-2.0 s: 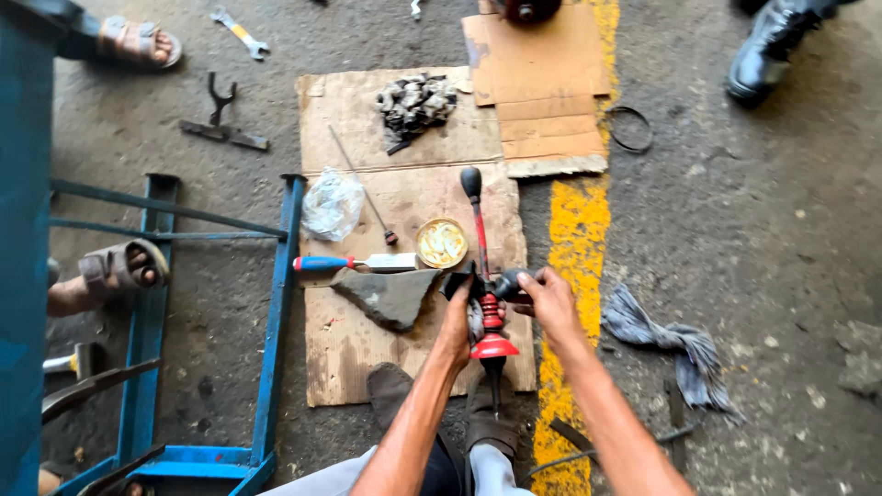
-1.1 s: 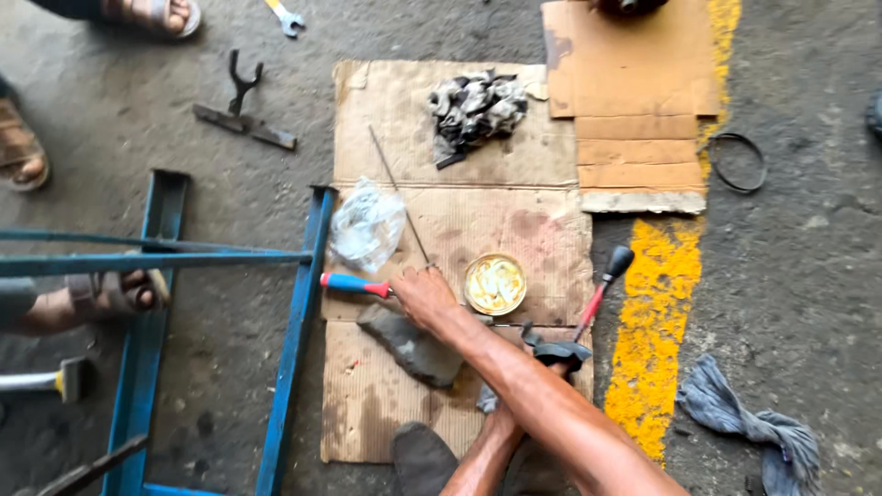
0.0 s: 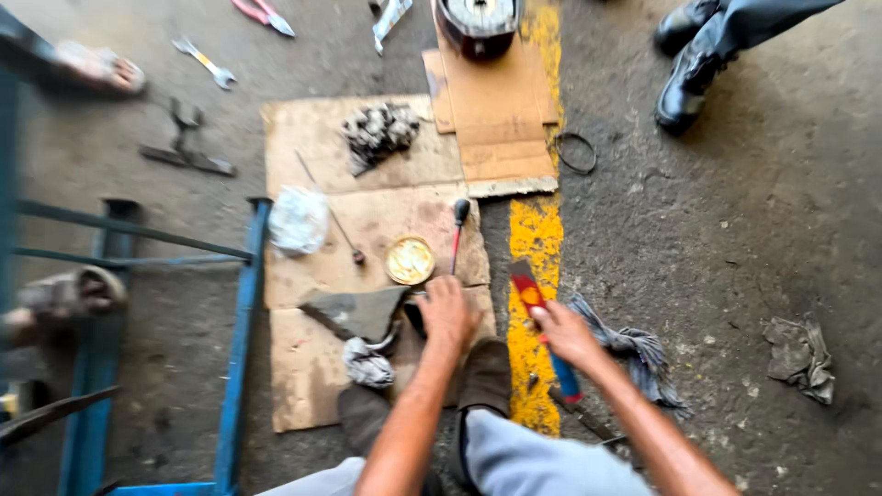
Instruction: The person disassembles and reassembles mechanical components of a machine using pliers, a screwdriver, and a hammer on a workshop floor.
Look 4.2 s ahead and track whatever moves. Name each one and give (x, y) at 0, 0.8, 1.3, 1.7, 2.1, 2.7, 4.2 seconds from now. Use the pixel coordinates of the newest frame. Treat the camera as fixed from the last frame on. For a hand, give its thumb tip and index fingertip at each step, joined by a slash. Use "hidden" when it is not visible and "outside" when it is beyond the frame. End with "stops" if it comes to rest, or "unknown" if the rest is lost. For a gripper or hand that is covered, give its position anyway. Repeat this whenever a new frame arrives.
red gear lever with black knob and rubber boot: (452, 280) (469, 290) (469, 292) (466, 283) (455, 285) (450, 286) (427, 280)
knife with blue and red handle: (546, 328) (529, 341) (517, 357) (517, 361) (507, 354) (512, 310) (489, 297)
left hand: (479, 316)/(452, 278) (465, 298)/(455, 288) (460, 300)/(453, 292) (469, 316)/(467, 284) (449, 285)/(444, 284) (442, 285)/(436, 282) (424, 289)/(421, 288)
right hand: (539, 310)/(540, 316) (506, 320)/(513, 323) (503, 333)/(505, 338) (501, 338)/(497, 340) (497, 335)/(487, 318) (498, 308)/(472, 292) (466, 295)/(445, 282)

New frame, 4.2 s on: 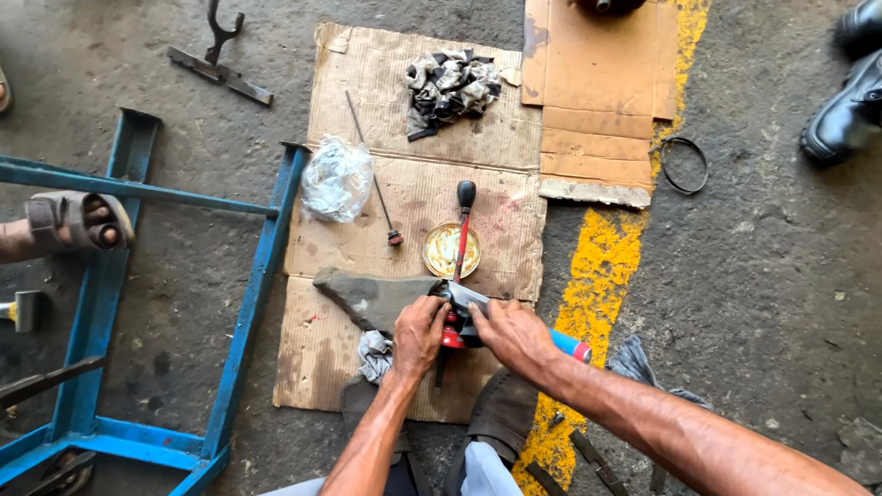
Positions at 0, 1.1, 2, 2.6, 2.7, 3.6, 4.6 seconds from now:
red gear lever with black knob and rubber boot: (453, 296) (459, 321) outside outside outside hidden hidden
knife with blue and red handle: (520, 322) (579, 330) (579, 330) hidden hidden hidden hidden
left hand: (446, 307)/(444, 303) (446, 315)/(450, 311) outside outside outside unknown
right hand: (493, 324)/(474, 300) (505, 333)/(519, 315) outside outside outside unknown

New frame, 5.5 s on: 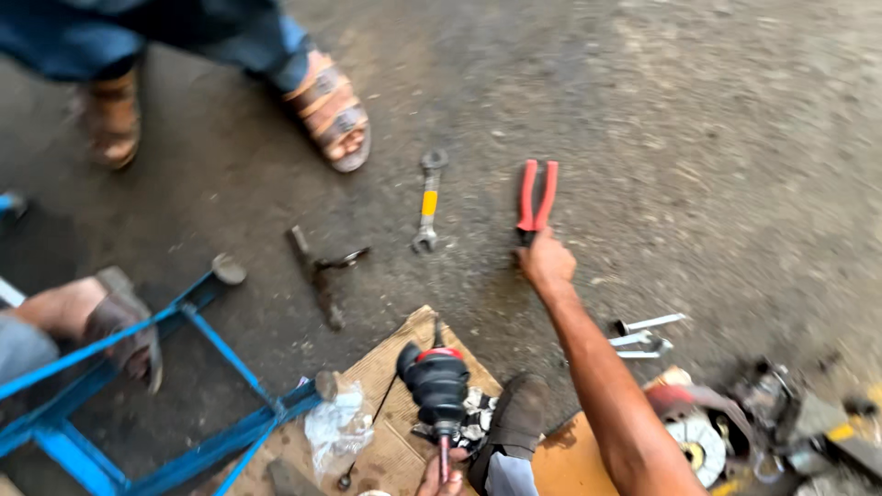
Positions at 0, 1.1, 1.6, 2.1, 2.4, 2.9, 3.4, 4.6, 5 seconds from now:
red gear lever with black knob and rubber boot: (442, 413) hidden hidden hidden hidden outside outside outside outside
red-handled pliers: (532, 220) outside hidden outside outside outside outside outside outside
right hand: (516, 251)/(544, 241) outside unknown

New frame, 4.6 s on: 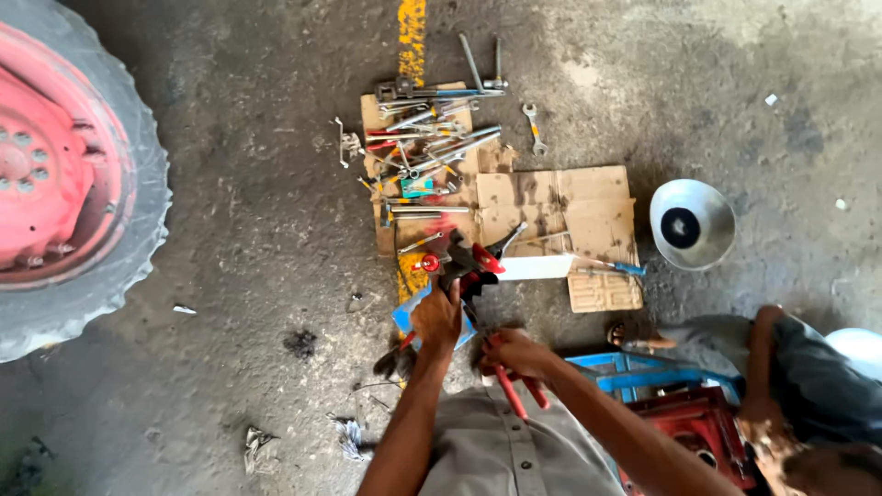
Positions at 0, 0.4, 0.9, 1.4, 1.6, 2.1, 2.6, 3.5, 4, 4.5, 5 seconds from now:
red gear lever with black knob and rubber boot: (456, 278) (455, 279) (457, 275) (453, 274) (442, 265) (442, 273) (444, 303) (398, 251) (315, 90) (334, 80) outside
red-handled pliers: (499, 358) (494, 348) (490, 344) (485, 338) (478, 331) (478, 317) (473, 347) (438, 287) (418, 212) (417, 114) outside
left hand: (456, 281)/(439, 277) (460, 289)/(440, 281) (460, 282)/(442, 271) (454, 282)/(436, 275) (432, 266)/(422, 284) (431, 264)/(428, 287) (436, 297)/(433, 320) (384, 256)/(385, 254) (294, 87)/(311, 121) (336, 92)/(342, 102) outside
right hand: (486, 360)/(486, 349) (485, 354)/(481, 347) (483, 343)/(477, 343) (462, 330)/(466, 335) (458, 329)/(468, 334) (486, 331)/(482, 324) (489, 365)/(483, 358) (441, 283)/(433, 271) (402, 190)/(399, 191) (405, 116)/(403, 118) outside/(283, 17)

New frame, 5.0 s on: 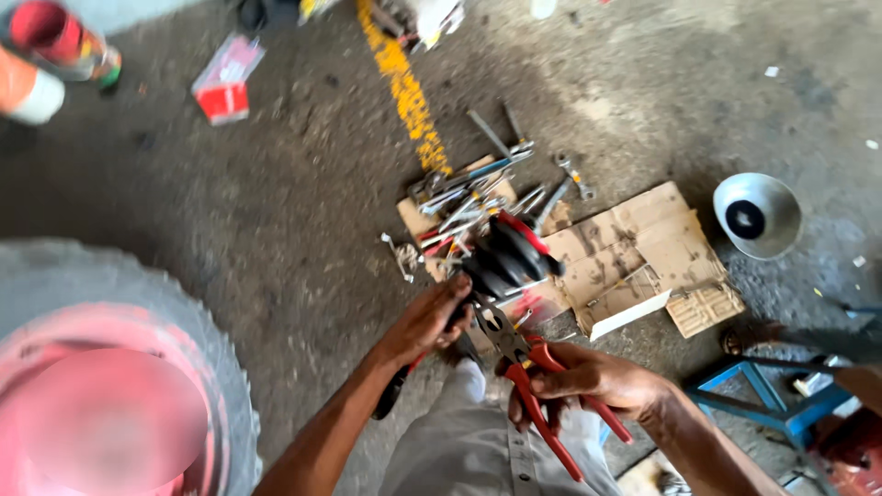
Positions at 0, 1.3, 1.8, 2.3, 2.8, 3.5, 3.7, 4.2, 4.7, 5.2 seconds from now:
red gear lever with black knob and rubber boot: (485, 278) (538, 352) (544, 343) (551, 364) (543, 358) (546, 361) (543, 364) (540, 354) (555, 362) (548, 375)
red-handled pliers: (529, 366) (542, 446) (489, 460) (493, 467) (486, 475) (483, 464) (483, 464) (481, 472) (489, 460) (489, 471)
left hand: (462, 280)/(463, 310) (521, 350)/(502, 361) (520, 322)/(498, 347) (521, 339)/(507, 362) (521, 336)/(501, 364) (521, 339)/(490, 359) (517, 345)/(488, 362) (516, 338)/(503, 366) (528, 336)/(501, 359) (515, 352)/(509, 377)
right hand: (533, 382)/(512, 384) (524, 471)/(541, 440) (484, 467)/(467, 452) (481, 458)/(473, 457) (476, 471)/(465, 458) (480, 462)/(464, 451) (470, 458)/(465, 454) (473, 473)/(466, 462) (489, 462)/(467, 449) (470, 461)/(462, 463)

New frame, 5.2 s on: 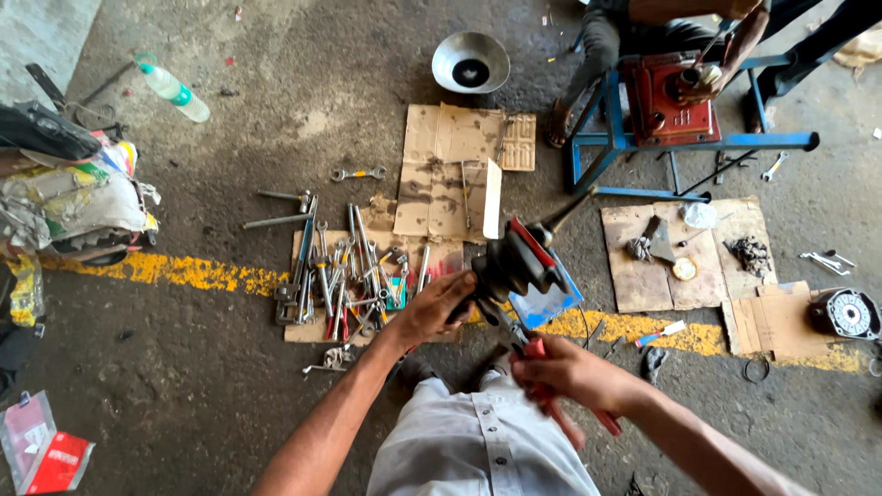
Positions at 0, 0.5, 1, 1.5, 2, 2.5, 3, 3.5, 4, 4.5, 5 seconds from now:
red gear lever with black knob and rubber boot: (499, 271) (495, 269) (501, 272) (498, 271) (511, 266) (489, 274) (490, 253) (499, 268) (490, 274) (494, 264) (505, 280)
red-handled pliers: (533, 355) (530, 355) (531, 362) (538, 354) (534, 354) (533, 329) (523, 354) (519, 361) (532, 337) (528, 355) (540, 349)
left hand: (468, 282)/(484, 299) (471, 278)/(480, 300) (470, 283)/(485, 300) (473, 281)/(480, 306) (481, 278)/(484, 301) (471, 280)/(470, 311) (465, 270)/(480, 283) (466, 279)/(486, 293) (469, 290)/(477, 301) (466, 280)/(478, 297) (478, 288)/(487, 298)
right hand: (518, 364)/(518, 372) (522, 366)/(511, 359) (519, 361)/(519, 373) (525, 363)/(520, 352) (521, 353)/(519, 365) (542, 340)/(531, 326) (520, 354)/(500, 352) (512, 363)/(505, 373) (530, 357)/(528, 340) (524, 355)/(511, 369) (530, 360)/(534, 360)

